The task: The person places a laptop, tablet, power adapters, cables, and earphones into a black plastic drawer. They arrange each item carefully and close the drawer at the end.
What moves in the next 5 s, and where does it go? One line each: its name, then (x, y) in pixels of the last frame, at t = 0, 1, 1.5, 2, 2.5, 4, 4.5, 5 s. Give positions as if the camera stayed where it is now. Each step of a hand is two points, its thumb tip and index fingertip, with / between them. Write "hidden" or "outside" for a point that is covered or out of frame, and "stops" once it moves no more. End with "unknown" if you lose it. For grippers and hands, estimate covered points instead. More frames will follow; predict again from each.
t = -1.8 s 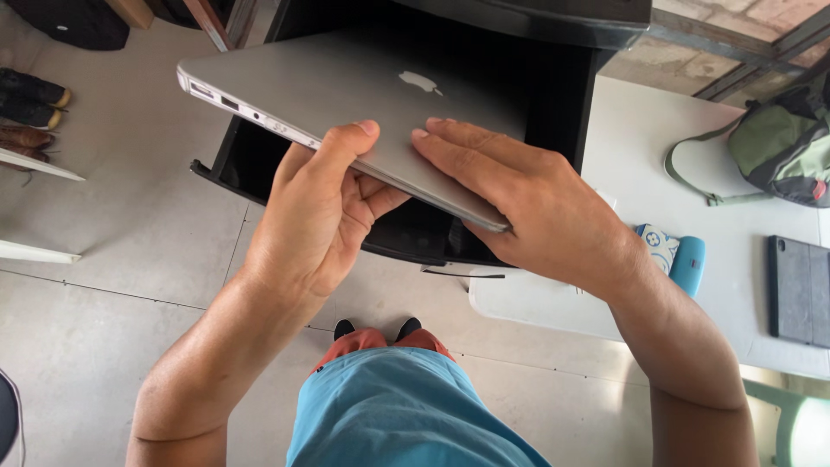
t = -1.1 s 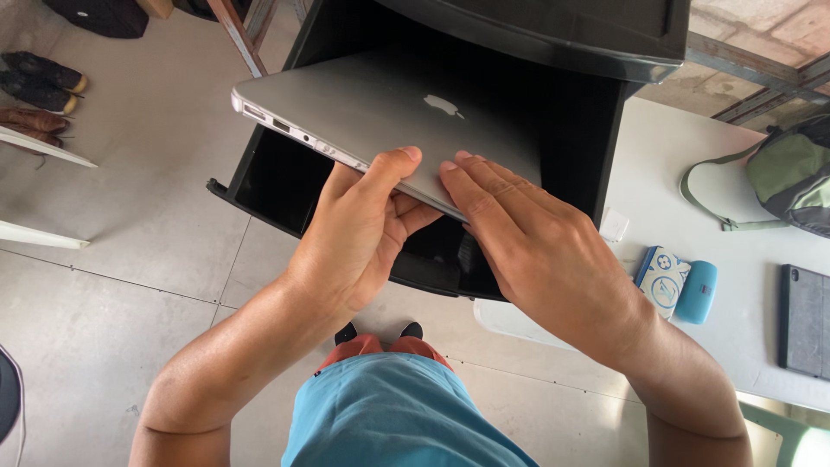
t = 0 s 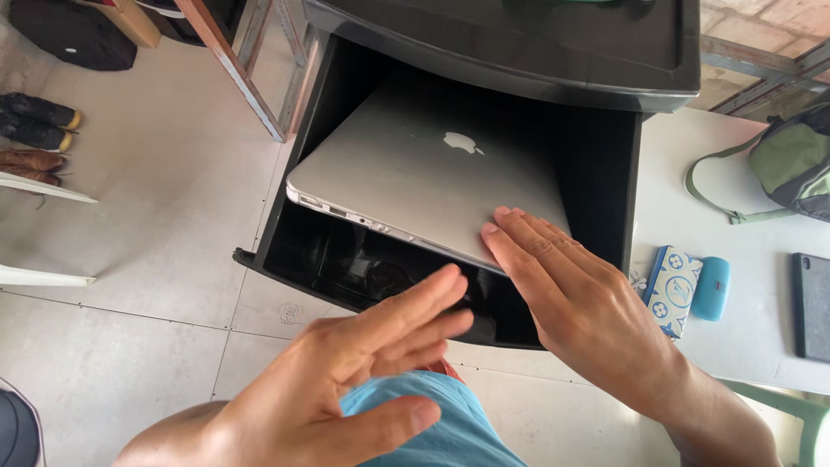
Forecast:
silver Apple laptop: (434, 166) (452, 157) (447, 156) (449, 155) (447, 155) (441, 165) (441, 172) (441, 173)
left hand: (421, 401)/(442, 268) (422, 243)/(473, 195) (439, 236)/(472, 189) (433, 240)/(471, 195) (429, 247)/(468, 203) (437, 261)/(468, 223) (405, 288)/(477, 251) (400, 292)/(481, 254)
right hand: (530, 272)/(497, 228) (534, 271)/(496, 218) (505, 248)/(489, 215) (506, 253)/(487, 214) (511, 259)/(483, 221) (502, 291)/(488, 253) (503, 337)/(468, 259) (523, 321)/(468, 265)

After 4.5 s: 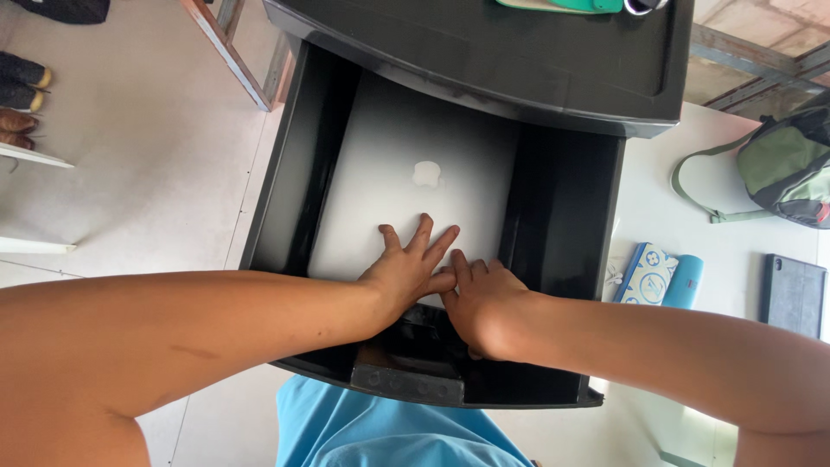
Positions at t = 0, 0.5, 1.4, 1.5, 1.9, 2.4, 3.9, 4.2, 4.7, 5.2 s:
silver Apple laptop: (420, 184) (421, 185) (422, 187) (423, 187) (421, 188) (423, 187) (425, 188) (425, 186) (418, 194) (416, 204)
left hand: (383, 302)/(456, 265) (378, 306)/(460, 268) (381, 297)/(462, 272) (384, 298)/(464, 272) (385, 294)/(465, 272) (376, 283)/(460, 272) (397, 326)/(469, 229) (393, 320)/(466, 227) (387, 331)/(456, 237) (416, 320)/(462, 246)
right hand: (478, 357)/(447, 276) (498, 342)/(447, 280) (505, 342)/(444, 283) (505, 343)/(445, 285) (505, 342)/(442, 286) (499, 341)/(437, 280) (505, 317)/(445, 258) (501, 317)/(443, 263) (501, 316)/(439, 262) (484, 316)/(440, 253)

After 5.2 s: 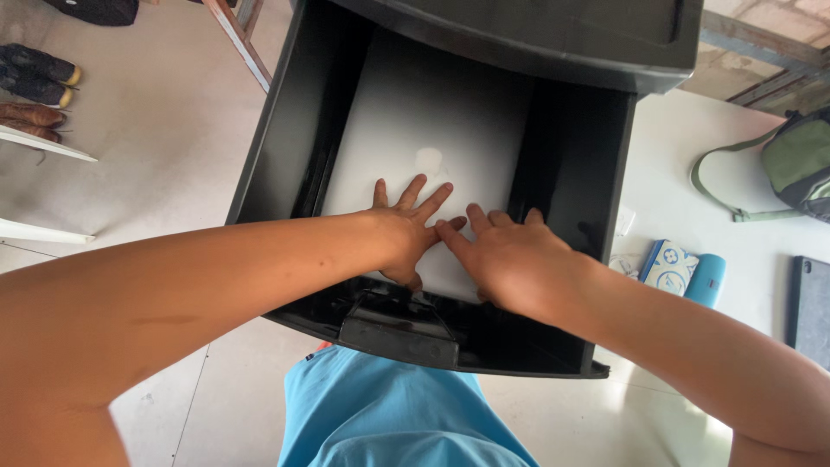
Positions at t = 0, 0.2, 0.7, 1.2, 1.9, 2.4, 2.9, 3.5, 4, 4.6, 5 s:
left hand: (418, 294)/(467, 223) (423, 289)/(452, 222) (441, 327)/(443, 229) (447, 351)/(431, 254) (420, 363)/(413, 283) outside/(450, 390) outside outside outside outside outside
right hand: (486, 289)/(443, 225) (480, 293)/(443, 209) (486, 334)/(480, 220) (481, 434)/(483, 288) (415, 406)/(465, 288) outside/(573, 371) outside/(677, 463) outside outside outside outside

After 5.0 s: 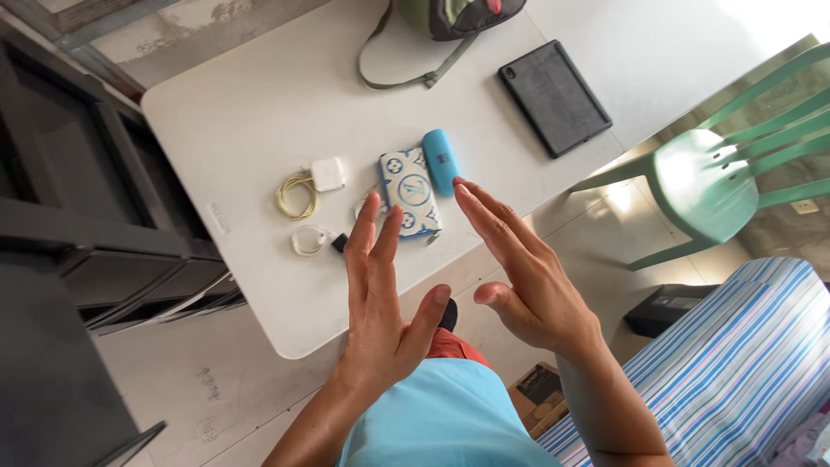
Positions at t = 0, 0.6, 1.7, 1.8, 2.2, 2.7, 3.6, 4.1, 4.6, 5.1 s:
tablet in black case: (555, 99) (555, 99) (555, 99) (555, 99) (555, 99) (555, 99) (553, 81) (553, 86) (562, 93) (569, 81)
left hand: (444, 283)/(393, 208) (547, 222)/(506, 156) (630, 97)/(593, 49) (645, 79)/(610, 35) (636, 40)/(612, 15) (578, 67)/(559, 59) (548, 90)/(517, 104) (550, 91)/(516, 108) (540, 94)/(512, 116) (546, 92)/(515, 109)
right hand: (482, 295)/(465, 186) (600, 211)/(566, 140) (698, 67)/(657, 38) (717, 46)/(676, 20) (732, 5)/outside (656, 24)/(623, 21) (587, 73)/(580, 65) (585, 73)/(578, 65) (601, 64)/(581, 67) (627, 36)/(592, 49)

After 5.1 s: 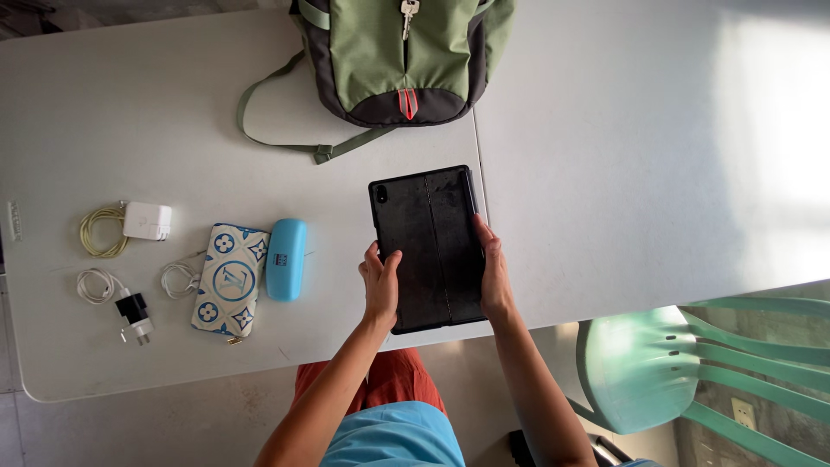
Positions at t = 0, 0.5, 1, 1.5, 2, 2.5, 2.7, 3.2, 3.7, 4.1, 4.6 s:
tablet in black case: (429, 249) (422, 272) (386, 324) (280, 443) outside outside outside outside outside outside outside
left hand: (396, 251)/(376, 243) (363, 286)/(355, 266) (335, 351)/(315, 314) outside/(218, 422) outside outside outside outside outside outside outside
right hand: (497, 239)/(478, 217) (504, 261)/(470, 235) (466, 321)/(432, 283) outside/(323, 395) outside outside outside outside outside outside outside

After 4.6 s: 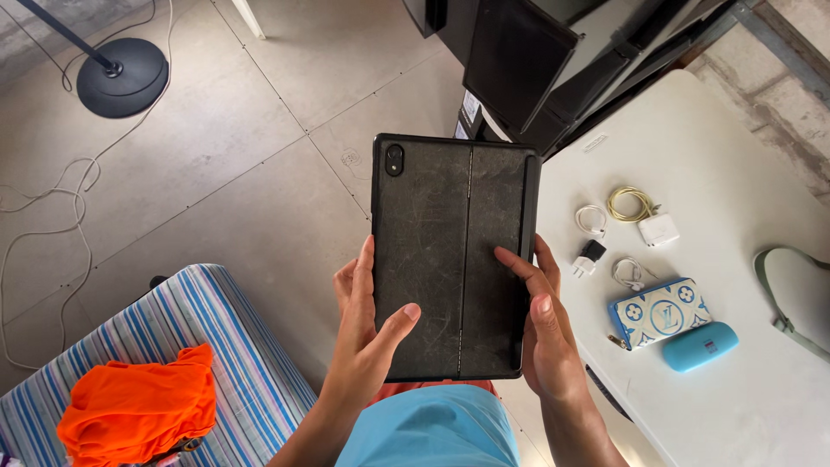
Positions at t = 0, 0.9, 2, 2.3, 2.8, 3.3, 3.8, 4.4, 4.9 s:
tablet in black case: (451, 258) (391, 42) outside outside outside outside outside outside outside
left hand: (414, 307)/(373, 242) (340, 107)/(305, 45) outside outside outside outside outside outside outside
right hand: (549, 295)/(501, 255) (473, 85)/(449, 78) outside outside outside outside outside outside outside

